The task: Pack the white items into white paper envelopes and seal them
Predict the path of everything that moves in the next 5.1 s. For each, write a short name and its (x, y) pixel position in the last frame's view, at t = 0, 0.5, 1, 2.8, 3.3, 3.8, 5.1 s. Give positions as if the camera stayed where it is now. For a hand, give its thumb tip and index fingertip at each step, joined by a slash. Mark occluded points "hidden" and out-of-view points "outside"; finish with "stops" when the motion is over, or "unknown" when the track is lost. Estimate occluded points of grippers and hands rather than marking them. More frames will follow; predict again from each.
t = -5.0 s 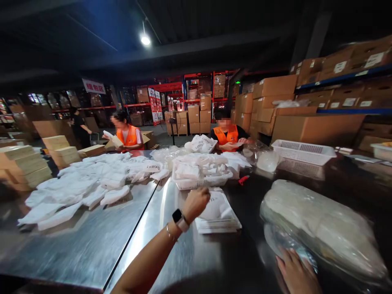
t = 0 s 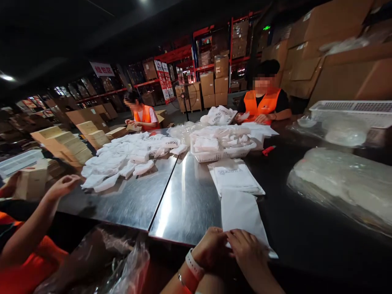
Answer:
white paper envelope: (243, 219) (246, 221) (246, 222) (248, 225) (249, 227) (246, 230) (240, 224)
left hand: (233, 237)/(227, 241) (240, 240)/(239, 242) (237, 240)/(240, 237) (238, 240)/(240, 234) (220, 222)/(235, 216) (234, 238)/(245, 229) (220, 218)/(224, 229)
right hand: (237, 238)/(226, 235) (236, 244)/(228, 244) (258, 254)/(254, 255) unknown

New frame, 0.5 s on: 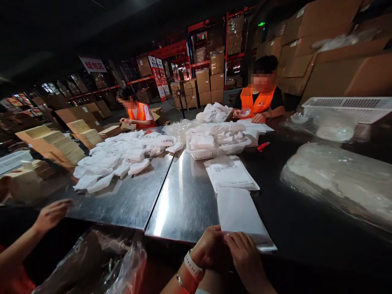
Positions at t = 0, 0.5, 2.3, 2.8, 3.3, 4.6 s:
white paper envelope: (241, 216) (241, 217) (243, 220) (244, 221) (241, 224) (236, 219)
left hand: (235, 235)/(234, 237) (233, 235)/(235, 232) (233, 235)/(235, 229) (216, 218)/(230, 212) (230, 233)/(240, 224) (216, 214)/(220, 225)
right hand: (232, 239)/(223, 240) (253, 248)/(248, 248) unknown

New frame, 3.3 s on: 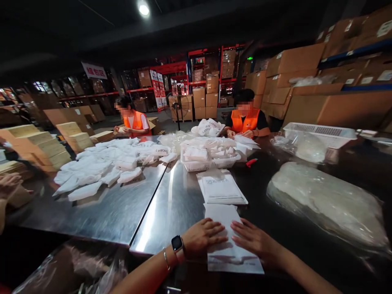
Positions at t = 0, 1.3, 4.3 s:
white paper envelope: (229, 238) (224, 232) (219, 160)
left hand: (218, 247)/(228, 237) (206, 227)/(209, 239) (217, 194)/(219, 197)
right hand: (245, 246)/(230, 237) (243, 228)/(240, 238) (218, 164)/(217, 163)

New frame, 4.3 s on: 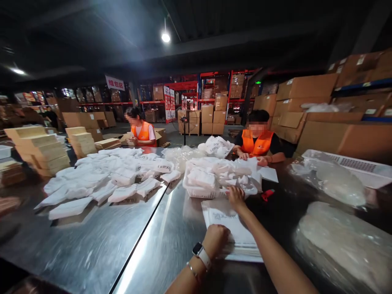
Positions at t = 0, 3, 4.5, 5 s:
white paper envelope: (232, 226) (194, 283) (194, 269) (213, 290)
left hand: (226, 236)/(228, 240) outside outside/(219, 279) outside
right hand: (227, 192)/(226, 190) outside unknown

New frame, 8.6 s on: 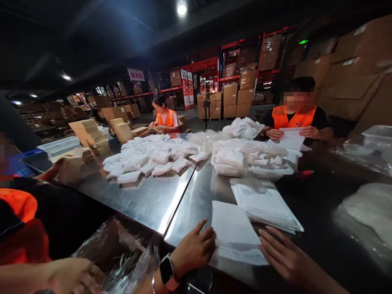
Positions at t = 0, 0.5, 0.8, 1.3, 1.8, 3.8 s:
white paper envelope: (236, 234) (232, 241) (233, 252) (234, 255) (231, 253) hidden
left hand: (215, 247)/(216, 245) (216, 241)/(225, 238) (216, 264)/(223, 260) (205, 249)/(209, 267) unknown
right hand: (272, 258)/(258, 254) (246, 247)/(232, 241) (257, 275)/(241, 263) (260, 258)/(261, 276) (255, 248)/(260, 269) outside/(390, 261)

